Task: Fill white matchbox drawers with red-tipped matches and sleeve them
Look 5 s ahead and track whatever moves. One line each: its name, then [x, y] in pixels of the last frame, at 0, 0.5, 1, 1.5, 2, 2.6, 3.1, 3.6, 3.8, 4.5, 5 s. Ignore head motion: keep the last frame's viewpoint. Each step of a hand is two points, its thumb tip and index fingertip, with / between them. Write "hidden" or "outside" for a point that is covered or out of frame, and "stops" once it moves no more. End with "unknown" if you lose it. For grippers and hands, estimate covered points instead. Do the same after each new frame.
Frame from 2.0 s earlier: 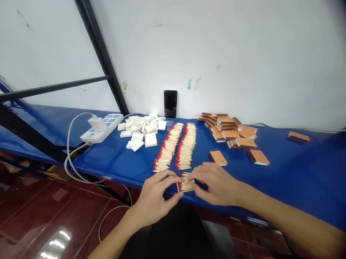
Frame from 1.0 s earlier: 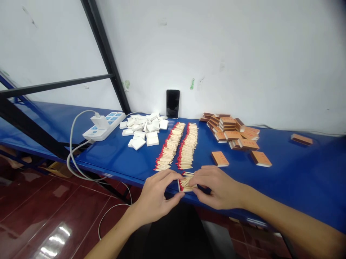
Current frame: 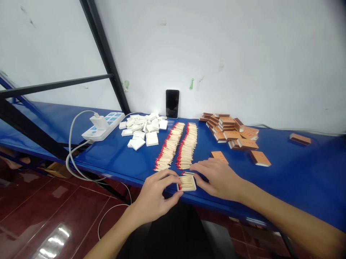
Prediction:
few red-tipped matches: [188, 173] [189, 173] [190, 174] [192, 173] [190, 172] [187, 182] hidden hidden hidden hidden hidden
left hand: [180, 190]/[183, 187] [180, 189]/[185, 186] [181, 190]/[185, 183] [180, 189]/[185, 182] [181, 190]/[184, 183] [180, 190]/[179, 180] [181, 190]/[181, 182] [181, 191]/[182, 184] [181, 190]/[183, 183] stops
right hand: [196, 174]/[191, 173] [195, 173]/[195, 176] [196, 174]/[196, 176] [199, 176]/[200, 177] [199, 173]/[199, 174] [196, 184]/[195, 185] [194, 186]/[193, 187] [190, 186]/[191, 190] [189, 185]/[191, 189] [188, 182]/[190, 185] [189, 187]/[190, 184]

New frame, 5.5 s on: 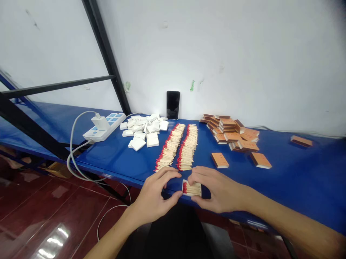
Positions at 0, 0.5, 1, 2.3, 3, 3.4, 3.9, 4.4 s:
left hand: [179, 191]/[182, 178] [180, 191]/[183, 179] [179, 191]/[183, 177] [182, 196]/[188, 190] [181, 195]/[188, 183] [181, 194]/[185, 181] stops
right hand: [197, 194]/[193, 189] [198, 192]/[193, 185] [195, 191]/[193, 188] [197, 170]/[198, 174] [194, 172]/[188, 174] [194, 172]/[189, 173] [194, 173]/[189, 174] [194, 172]/[186, 172]

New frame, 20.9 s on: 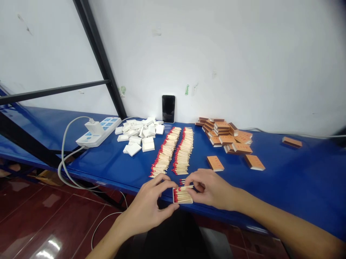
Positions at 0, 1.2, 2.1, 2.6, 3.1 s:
right hand: [189, 189]/[186, 189] [187, 194]/[182, 194] [189, 182]/[186, 181] [190, 181]/[188, 182] [192, 182]/[191, 183]

